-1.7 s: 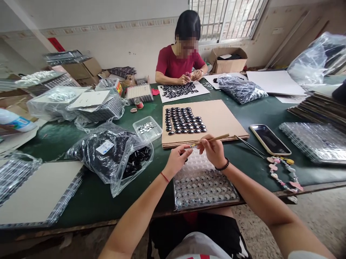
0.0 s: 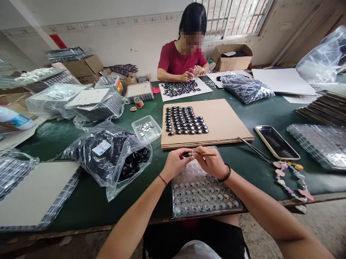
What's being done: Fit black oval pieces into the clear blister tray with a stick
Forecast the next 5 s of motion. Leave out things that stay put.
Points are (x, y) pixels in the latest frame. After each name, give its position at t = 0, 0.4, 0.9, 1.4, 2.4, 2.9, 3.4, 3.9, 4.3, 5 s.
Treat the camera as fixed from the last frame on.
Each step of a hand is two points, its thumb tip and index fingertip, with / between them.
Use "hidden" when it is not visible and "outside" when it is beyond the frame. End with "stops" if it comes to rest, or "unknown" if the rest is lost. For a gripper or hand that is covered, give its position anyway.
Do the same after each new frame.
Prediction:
wooden stick with wax tip: (203, 155) (202, 154) (204, 142) (202, 139) (206, 108) (212, 165) (195, 145) (208, 145) (213, 142) (209, 149)
black oval piece: hidden hidden hidden hidden (177, 147) (179, 150) (182, 153) (173, 149) (177, 153) (186, 154)
left hand: (194, 156)/(193, 152) (194, 156)/(193, 153) (196, 158)/(197, 155) (193, 154)/(192, 146) (177, 142)/(179, 143) (184, 145)/(182, 148) (187, 150)/(188, 152) (180, 144)/(182, 148) (186, 149)/(187, 147) (194, 156)/(193, 156)
right hand: (194, 153)/(194, 156) (193, 154)/(193, 157) (199, 139)/(199, 149) (193, 151)/(191, 145) (202, 109)/(202, 112) (206, 167)/(212, 174) (189, 146)/(192, 151) (198, 144)/(198, 150) (204, 140)/(200, 147) (198, 147)/(197, 152)

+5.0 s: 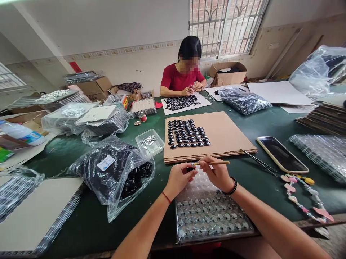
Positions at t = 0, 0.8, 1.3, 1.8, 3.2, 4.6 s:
wooden stick with wax tip: (212, 163) (210, 167) (206, 169) (204, 170) (202, 154) (202, 118)
left hand: (198, 170)/(196, 171) (197, 171)/(196, 166) (198, 172)/(197, 167) (198, 170)/(197, 167) (193, 166)/(189, 162) (191, 169)/(192, 169)
right hand: (202, 162)/(200, 166) (200, 166)/(199, 170) (198, 167)/(198, 172) (198, 169)/(198, 174) (195, 163)/(194, 162) (199, 123)/(199, 123)

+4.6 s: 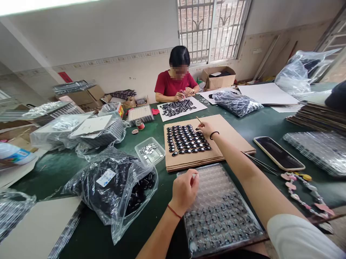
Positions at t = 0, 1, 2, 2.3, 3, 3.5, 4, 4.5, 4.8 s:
wooden stick with wax tip: (201, 122) (223, 152) (226, 168) (217, 158) (211, 172) (214, 166) (220, 162) (218, 161) (229, 157)
black oval piece: hidden hidden (173, 175) (180, 175) (192, 176) (185, 169) (190, 173) (190, 175) (172, 167)
left hand: (197, 177)/(198, 176) (149, 181)/(145, 180) (175, 171)/(177, 173) (194, 163)/(195, 164) (199, 172)/(197, 175) (192, 166)/(192, 171) (201, 171)/(199, 168) (201, 172)/(199, 168) (178, 160)/(177, 156)
right hand: (198, 128)/(199, 128) (216, 157)/(212, 157) (220, 173)/(222, 181) (210, 159)/(211, 164) (204, 173)/(206, 176) (206, 169)/(205, 172) (210, 163)/(209, 167) (210, 162)/(209, 166) (220, 156)/(216, 158)

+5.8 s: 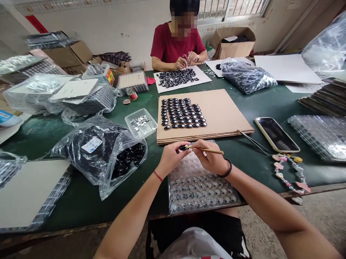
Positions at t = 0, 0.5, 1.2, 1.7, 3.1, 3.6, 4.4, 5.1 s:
wooden stick with wax tip: (205, 150) (203, 149) (201, 150) (202, 150) (197, 137) (198, 136) (200, 138) (202, 137)
black oval piece: (183, 147) (182, 148) (182, 148) (182, 148) (185, 151) (181, 154) (188, 145) (189, 144)
left hand: (191, 150)/(190, 145) (190, 150)/(190, 145) (190, 150)/(190, 145) (189, 149)/(189, 145) (193, 155)/(194, 144) (189, 152)/(190, 150) (187, 148)/(185, 147) (187, 148)/(184, 150)
right hand: (194, 149)/(192, 151) (193, 150)/(191, 152) (192, 150)/(191, 152) (192, 149)/(190, 151) (189, 149)/(188, 149) (189, 148)/(187, 147) (191, 145)/(190, 143) (192, 145)/(192, 144)

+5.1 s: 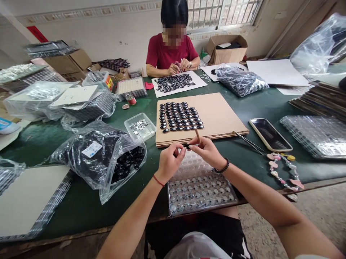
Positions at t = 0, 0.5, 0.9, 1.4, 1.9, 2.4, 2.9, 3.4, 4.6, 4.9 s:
wooden stick with wax tip: (199, 139) (211, 125) (195, 98) (190, 104) (203, 109) (222, 161) (193, 144) (198, 148) (200, 143) (202, 143)
black oval piece: (187, 146) (196, 130) hidden hidden hidden hidden hidden hidden hidden hidden
black oval piece: hidden (162, 149) (162, 146) (163, 145) (164, 143) (171, 146) (173, 152) stops
left hand: (185, 150)/(183, 152) (163, 144)/(159, 140) (162, 139)/(164, 137) (163, 139)/(168, 139) (164, 138)/(167, 136) (173, 141)/(174, 140) (182, 148)/(181, 143) (183, 148)/(182, 153) (185, 148)/(186, 145) (185, 149)/(186, 146)
right hand: (190, 147)/(190, 146) (198, 128)/(197, 128) (194, 104)/(193, 103) (190, 106)/(191, 107) (197, 110)/(196, 115) (214, 164)/(219, 170) (185, 146)/(186, 149) (188, 149)/(189, 153) (196, 143)/(194, 147) (197, 143)/(195, 148)

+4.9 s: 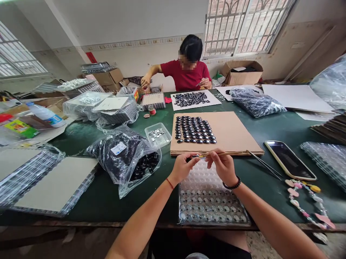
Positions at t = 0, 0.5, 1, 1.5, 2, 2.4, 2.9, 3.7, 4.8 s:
wooden stick with wax tip: (216, 154) (216, 155) (221, 155) (231, 151) (231, 153) (226, 150) (222, 155) (214, 158) (217, 160)
black oval piece: (189, 158) (189, 158) (190, 158) (183, 153) hidden hidden hidden (188, 157) (194, 158)
left hand: (200, 158)/(200, 155) (199, 158)/(199, 155) (200, 158)/(201, 155) (192, 151)/(192, 149) (170, 139)/(171, 138) (206, 162)/(208, 160) (201, 158)/(202, 158) (196, 155)/(195, 158) (202, 162)/(199, 157)
right hand: (212, 153)/(209, 158) (213, 153)/(209, 157) (215, 154)/(210, 157) (227, 148)/(222, 152) (225, 150)/(219, 154) (215, 149)/(212, 155) (214, 154)/(211, 158) (206, 158)/(206, 160) (208, 159)/(207, 162)

